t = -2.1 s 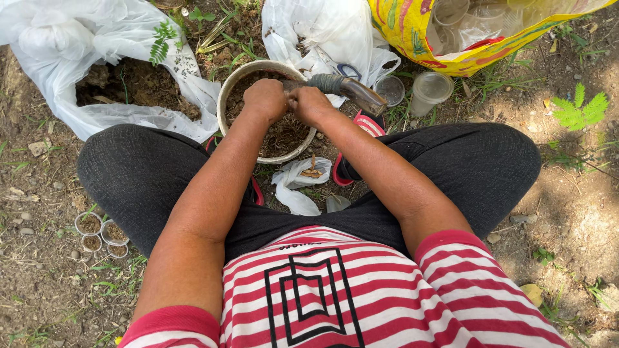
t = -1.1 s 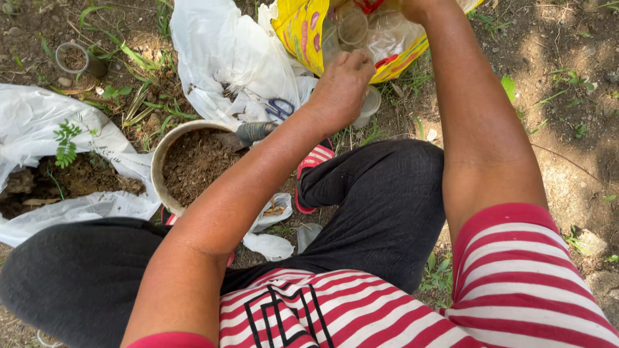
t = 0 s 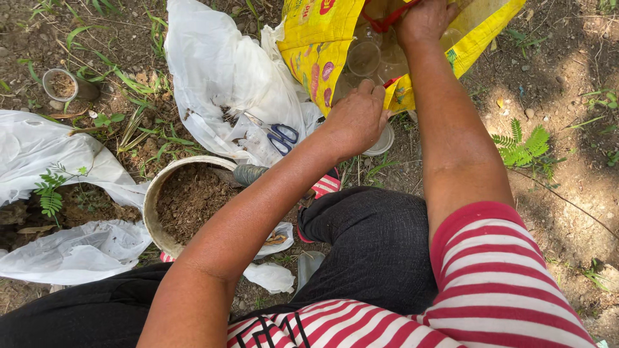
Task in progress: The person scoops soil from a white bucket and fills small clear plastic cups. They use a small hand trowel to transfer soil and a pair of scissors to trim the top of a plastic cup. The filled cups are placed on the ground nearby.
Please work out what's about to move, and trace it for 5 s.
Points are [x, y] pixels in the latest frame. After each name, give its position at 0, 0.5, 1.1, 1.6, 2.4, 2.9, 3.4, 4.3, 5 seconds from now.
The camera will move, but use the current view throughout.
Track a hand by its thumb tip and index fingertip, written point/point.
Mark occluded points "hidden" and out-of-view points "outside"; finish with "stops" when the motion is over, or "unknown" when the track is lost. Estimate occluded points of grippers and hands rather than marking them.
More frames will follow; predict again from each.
clear plastic cup: hidden hidden [341, 74] [161, 170] [187, 166] [190, 159] [188, 155] [167, 166] [165, 167]
small yellowish plastic cup: hidden hidden [373, 98] [220, 137] [266, 195] stops
blue-handled scissors: [274, 132] [274, 132] [274, 132] [274, 132] [274, 132] [268, 127] [267, 120] [211, 176] [218, 175]
yellow printed shopping bag: [382, 46] [399, 43] [362, 57] stops
left hand: [388, 115]/[377, 99] [380, 126]/[377, 102] [345, 96]/[355, 87] [186, 175]/[166, 152] [213, 185]/[172, 165] [211, 168]/[176, 149] [211, 163]/[176, 143] [191, 172]/[147, 155] [184, 171]/[146, 159]
right hand: [406, 6]/outside [404, 30]/[431, 9] [365, 110]/[378, 84] [225, 121]/[209, 103] [281, 124]/[275, 119] [283, 137]/[285, 126] [280, 138]/[292, 119] [239, 215]/[254, 169] [239, 198]/[255, 169]

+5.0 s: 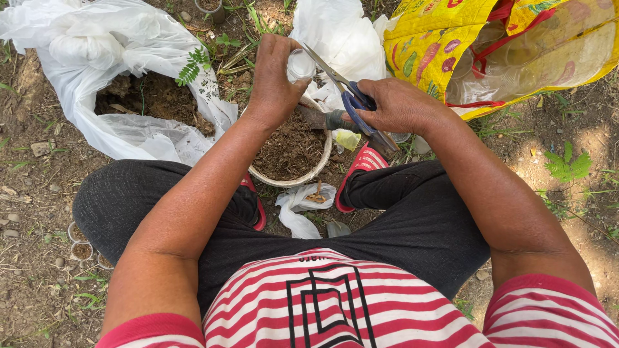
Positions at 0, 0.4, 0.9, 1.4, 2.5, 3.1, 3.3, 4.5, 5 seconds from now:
clear plastic cup: [301, 67] [301, 64] [298, 61] [295, 55] [289, 65] [290, 82] [291, 80] [293, 78] [303, 80]
blue-handled scissors: [346, 89] [346, 83] [346, 83] [342, 78] [328, 70] [332, 78] [334, 76] [336, 79] [339, 80]
left hand: [307, 81]/[298, 50] [306, 77]/[298, 45] [307, 67]/[298, 46] [308, 59]/[293, 40] [301, 73]/[293, 52] [310, 84]/[295, 57] [305, 79]/[295, 61] [304, 77]/[297, 66] [318, 81]/[310, 70]
right hand: [349, 117]/[366, 105] [342, 124]/[370, 105] [343, 110]/[370, 100] [340, 102]/[366, 94] [330, 105]/[353, 71] [346, 102]/[359, 71] [350, 100]/[363, 70] [348, 103]/[363, 76] [342, 98]/[366, 88]

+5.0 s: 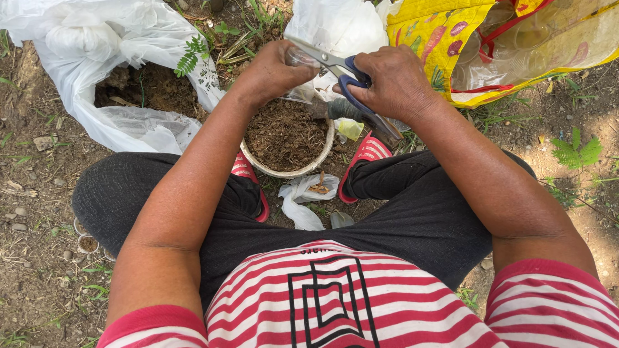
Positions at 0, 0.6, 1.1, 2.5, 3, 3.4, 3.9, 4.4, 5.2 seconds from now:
clear plastic cup: [301, 70] [298, 72] [308, 67] [266, 63] [269, 55] [271, 57] [254, 74] [254, 84] [267, 89]
blue-handled scissors: [337, 67] [384, 103] hidden hidden hidden hidden hidden hidden hidden
hand trowel with wrapped handle: [343, 110] [343, 110] [343, 110] [327, 107] [312, 124] [326, 107] [332, 113] stops
left hand: [316, 71]/[307, 59] [308, 70]/[294, 56] [297, 46]/[291, 59] [282, 84]/[258, 60] [287, 78]/[263, 56] [286, 82]/[265, 62] [270, 94]/[244, 70] [264, 106]/[243, 86] [273, 110]/[260, 89]
right hand: [341, 88]/[366, 76] [379, 110]/[388, 106] [309, 76]/[307, 70] [333, 117]/[353, 106] [320, 127]/[328, 128] [333, 117]/[346, 97] [276, 139]/[263, 100] [277, 147]/[265, 115] [269, 78]/[265, 70]

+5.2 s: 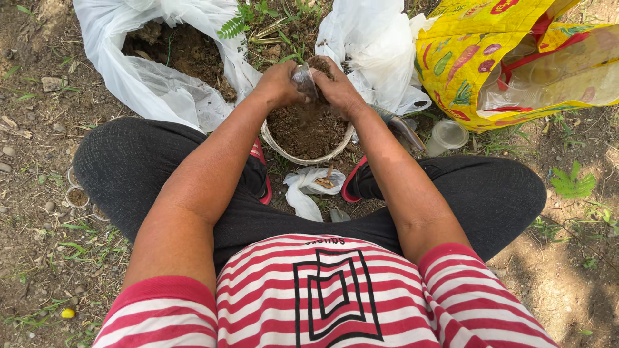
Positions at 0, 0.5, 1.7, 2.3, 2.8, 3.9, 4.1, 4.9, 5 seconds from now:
clear plastic cup: [303, 80] [305, 76] [292, 73] [291, 78] [306, 80] [310, 81] [311, 79] [321, 78] [320, 78]
left hand: [304, 102]/[295, 79] [311, 100]/[307, 68] [300, 93]/[289, 66] [295, 99]/[287, 71] [311, 101]/[304, 68] [321, 105]/[317, 69] [323, 105]/[319, 69] [331, 104]/[324, 58] [332, 102]/[324, 57]
right hand: [312, 70]/[307, 61] [315, 84]/[312, 68] [290, 140]/[286, 99] [304, 126]/[303, 108] [306, 78]/[312, 61] [321, 88]/[314, 73] [314, 88]/[313, 73] [325, 73]/[336, 73] [323, 70]/[334, 71]

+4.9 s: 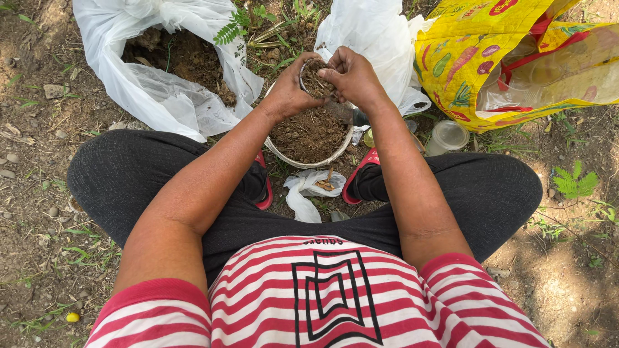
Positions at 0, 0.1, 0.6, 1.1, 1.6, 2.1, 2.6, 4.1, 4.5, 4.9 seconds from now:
left hand: [327, 104]/[320, 58] [328, 103]/[319, 57] [328, 99]/[317, 59] [329, 102]/[325, 57] [331, 117]/[331, 72] [332, 110]/[327, 68] [329, 109]/[325, 69] [332, 112]/[329, 74] [330, 106]/[325, 65] [331, 104]/[328, 67]
right hand: [320, 73]/[331, 73] [318, 71]/[329, 71] [322, 67]/[323, 58] [326, 70]/[334, 58] [322, 85]/[333, 77] [320, 89]/[329, 71] [316, 84]/[324, 72] [330, 69]/[332, 67] [341, 48]/[358, 43] [306, 84]/[319, 68]

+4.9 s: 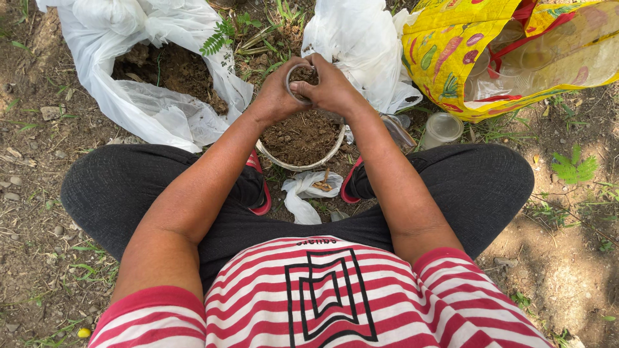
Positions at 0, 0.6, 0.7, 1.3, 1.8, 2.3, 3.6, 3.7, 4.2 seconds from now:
clear plastic cup: [302, 82] [305, 80] [307, 77] [317, 71] [328, 57] [330, 49] [320, 55] [320, 55] [310, 39]
left hand: [318, 103]/[311, 66] [321, 105]/[315, 63] [322, 102]/[315, 61] [331, 95]/[322, 60] [345, 79]/[334, 45] [346, 66]/[332, 34] [337, 69]/[320, 40] [337, 68]/[319, 39] [333, 55]/[313, 22]
right hand: [291, 85]/[302, 68] [304, 67]/[301, 68] [309, 65]/[305, 66] [351, 66]/[350, 58] [365, 62]/[362, 59] [351, 86]/[342, 85] [345, 79]/[348, 78] [346, 73]/[350, 73] [338, 11]/[340, 9]

